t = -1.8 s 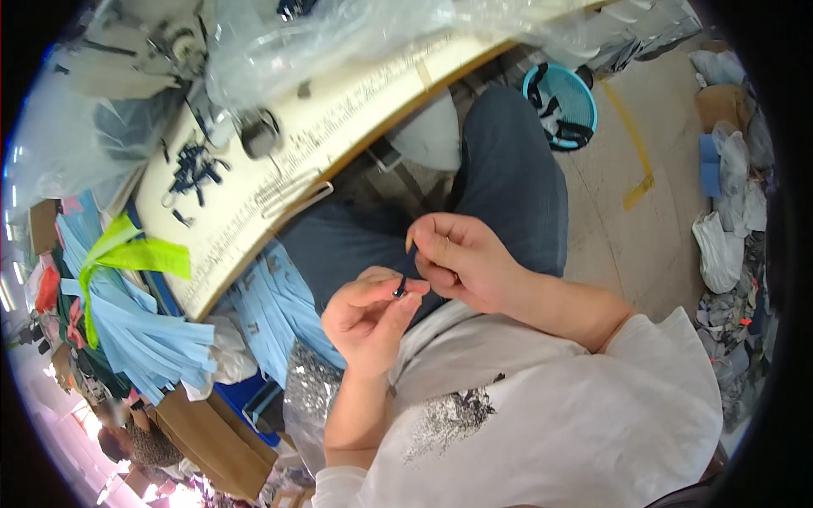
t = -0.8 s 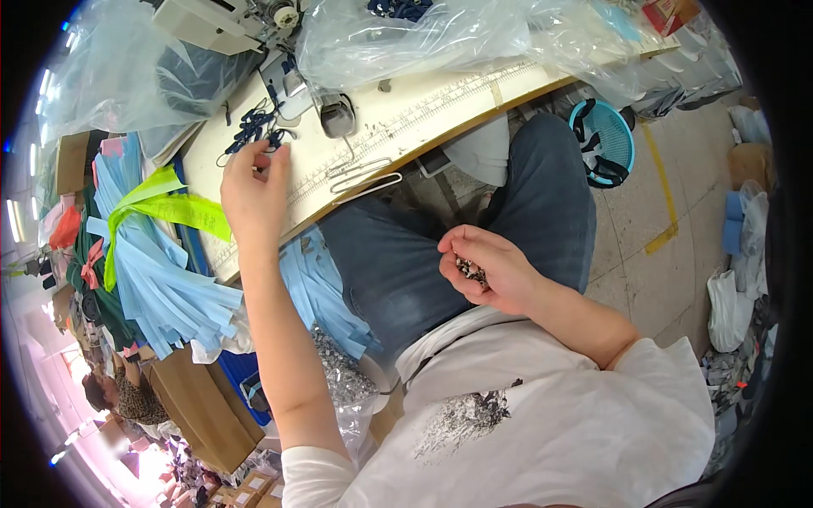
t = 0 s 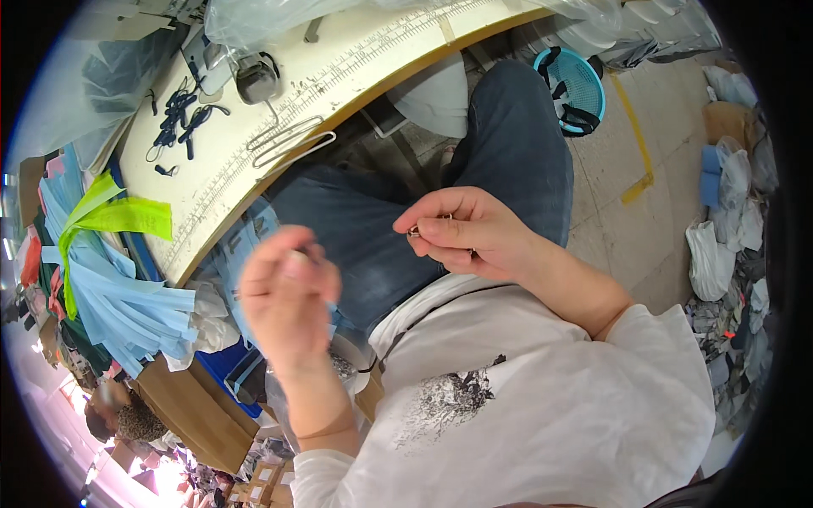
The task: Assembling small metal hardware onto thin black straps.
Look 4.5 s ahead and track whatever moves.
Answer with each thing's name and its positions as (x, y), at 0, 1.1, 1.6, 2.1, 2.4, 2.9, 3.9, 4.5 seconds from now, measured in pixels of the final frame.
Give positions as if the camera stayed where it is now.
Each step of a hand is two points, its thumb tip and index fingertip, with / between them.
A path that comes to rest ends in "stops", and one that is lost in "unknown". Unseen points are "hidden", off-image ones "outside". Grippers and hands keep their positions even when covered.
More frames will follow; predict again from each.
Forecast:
handful of small metal sliders: (462, 239) (444, 233) (449, 237) (450, 236) (453, 228) (455, 233) (457, 246) hidden
thin black strap: (302, 253) (387, 258) (392, 249) (394, 249) (389, 257) (377, 268) (403, 245) (410, 239)
small silver metal slider: (413, 231) (405, 254) (402, 251) (403, 249) (406, 241) (404, 243) (414, 247) (404, 249)
left hand: (293, 257)/(289, 225) (378, 258)/(379, 251) (380, 254)/(377, 249) (387, 251)/(382, 252) (394, 253)/(388, 248) (392, 255)/(391, 248) (417, 251)/(401, 244) (410, 253)/(392, 248)
right hand: (428, 228)/(399, 224) (418, 247)/(399, 248) (414, 251)/(393, 243) (411, 266)/(411, 245) (415, 258)/(416, 237) (414, 261)/(412, 239) (419, 226)/(408, 236) (426, 205)/(420, 221)

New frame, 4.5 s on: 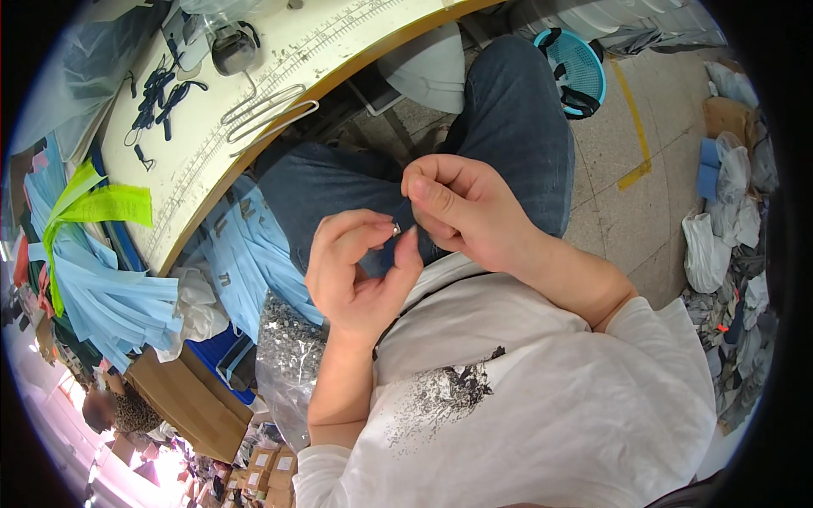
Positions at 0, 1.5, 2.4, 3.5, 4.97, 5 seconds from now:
handful of small metal sliders: hidden (445, 201) (448, 202) hidden (459, 220) (460, 222)
thin black strap: (401, 218) (385, 215) (391, 212) (385, 228) hidden hidden
small silver metal slider: (395, 230) hidden (378, 217) (381, 236) hidden hidden
thin black strap: hidden hidden hidden hidden (207, 235) (236, 242)
left hand: (402, 234)/(382, 229) (385, 231)/(379, 211) (384, 227)/(369, 208) (395, 240)/(367, 226) (144, 211)/(140, 173) (190, 220)/(189, 185)
right hand: (418, 182)/(412, 200) (411, 206)/(399, 212) (404, 227)/(402, 215) (426, 174)/(424, 182) (421, 189)/(398, 193) (421, 190)/(399, 193)

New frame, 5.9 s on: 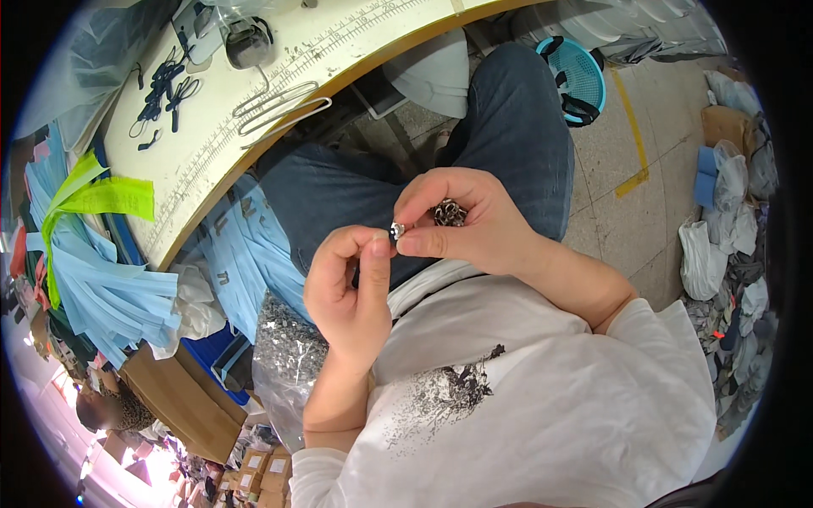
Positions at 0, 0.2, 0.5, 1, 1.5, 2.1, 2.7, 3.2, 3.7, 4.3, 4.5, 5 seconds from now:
handful of small metal sliders: (448, 213) (450, 213) (448, 213) (445, 199) (450, 191) (440, 215) (443, 212) (445, 204) hidden hidden hidden hidden
thin black strap: (360, 263) (363, 261) (384, 235) (389, 227) (403, 245) (390, 238) (383, 234) (391, 233) (402, 216) (400, 211) (398, 213) (403, 206)
small silver metal slider: (396, 231) (395, 227) (392, 228) (386, 235) (406, 259) (390, 248) (375, 236) (382, 240) (386, 236) (381, 226) (375, 228) (386, 223)
left hand: (379, 243)/(376, 239) (383, 242)/(376, 242) (384, 238)/(376, 230) (396, 240)/(380, 230) (410, 261)/(402, 238) (403, 251)/(386, 238) (389, 245)/(372, 232) (396, 246)/(378, 227) (395, 244)/(379, 232) (380, 235)/(374, 218) (381, 236)/(371, 214) (384, 226)/(374, 209)
right hand: (409, 250)/(408, 228) (408, 246)/(404, 226) (406, 246)/(398, 224) (410, 206)/(405, 213) (421, 194)/(419, 202) (409, 228)/(406, 228) (404, 238)/(401, 227) (411, 234)/(413, 224) (425, 183)/(424, 192) (434, 178)/(426, 190) (435, 179)/(425, 194) (440, 163)/(429, 182)

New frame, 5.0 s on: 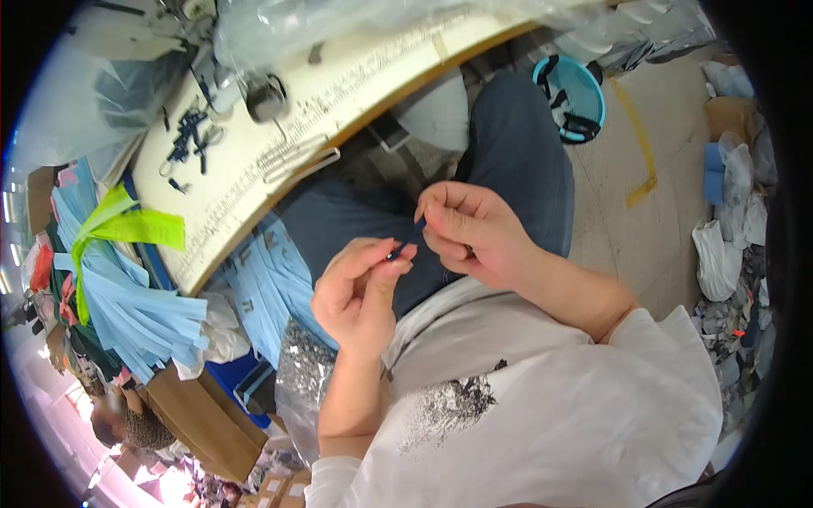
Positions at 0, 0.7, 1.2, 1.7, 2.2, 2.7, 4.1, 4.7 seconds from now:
handful of small metal sliders: hidden (448, 251) (453, 258) (466, 259) (445, 233) (442, 236) (442, 232) (446, 229)
thin black strap: hidden hidden (163, 135) (328, 263) (379, 261) (392, 266) (397, 272) (401, 259)
small silver metal slider: hidden hidden hidden (421, 240) (416, 246) (410, 252) (402, 267) (400, 264)
left hand: (392, 258)/(381, 244) (182, 141)/(171, 128) (165, 134)/(167, 128) (297, 258)/(304, 226) (379, 275)/(389, 250) (384, 274)/(383, 260) (403, 269)/(391, 263) (406, 268)/(397, 246)
right hand: (438, 201)/(429, 217) (431, 213)/(418, 231) (424, 226)/(404, 246) (428, 222)/(413, 239) (427, 243)/(409, 242) (422, 252)/(415, 246) (418, 238)/(410, 243) (420, 242)/(406, 235)

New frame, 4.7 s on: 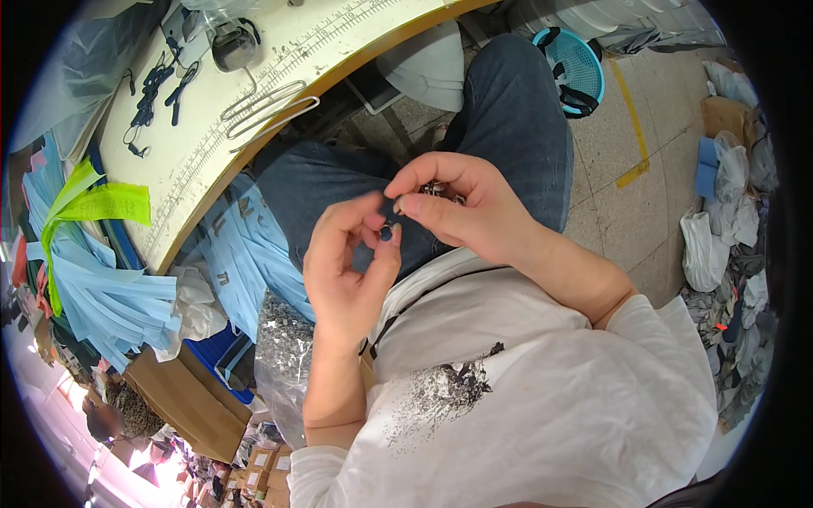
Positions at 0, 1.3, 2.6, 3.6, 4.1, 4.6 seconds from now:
thin black strap: (387, 226) (391, 236) (392, 211) (402, 198) (405, 213) (411, 203)
small silver metal slider: (386, 231) hidden (385, 224) (383, 223) (401, 247) (392, 236)
left hand: (393, 236)/(384, 211) (403, 259)/(384, 231) (394, 239)/(374, 216) (395, 233)/(377, 222) (410, 254)/(397, 241) (406, 258)/(383, 215)
right hand: (410, 206)/(395, 198) (409, 228)/(401, 219) (412, 193)/(406, 198) (428, 171)/(416, 178) (418, 173)/(408, 185) (436, 165)/(429, 181)

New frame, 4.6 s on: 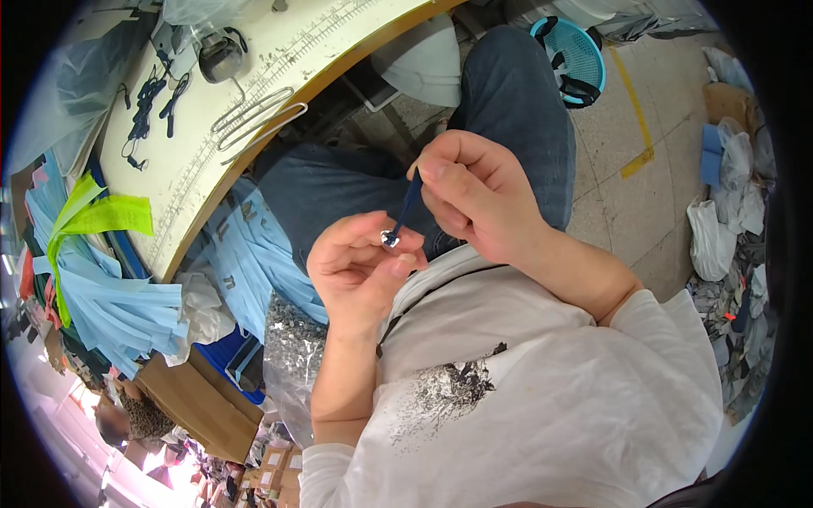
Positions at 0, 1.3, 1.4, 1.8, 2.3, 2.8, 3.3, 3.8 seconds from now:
handful of small metal sliders: hidden hidden hidden (445, 216) (446, 230) (454, 231) (461, 230) (433, 188)
thin black strap: (406, 204) (321, 210) (223, 132) hidden hidden hidden hidden hidden
small silver metal slider: (389, 237) (310, 222) (212, 128) hidden hidden hidden hidden hidden
thin black strap: hidden hidden hidden hidden (161, 95) (150, 131) (65, 182) (359, 233)
left hand: (404, 260)/(379, 218) (305, 231)/(282, 195) (201, 139)/(179, 101) (108, 60)/(108, 48) (157, 87)/(154, 85) (120, 142)/(117, 126) (36, 199)/(39, 171) (353, 245)/(351, 219)
right hand: (430, 165)/(423, 181) (422, 161)/(424, 185) (416, 174)/(417, 198) (419, 179)/(409, 194) (408, 191)/(396, 224) (407, 193)/(391, 216) (416, 193)/(389, 210) (414, 197)/(393, 203)

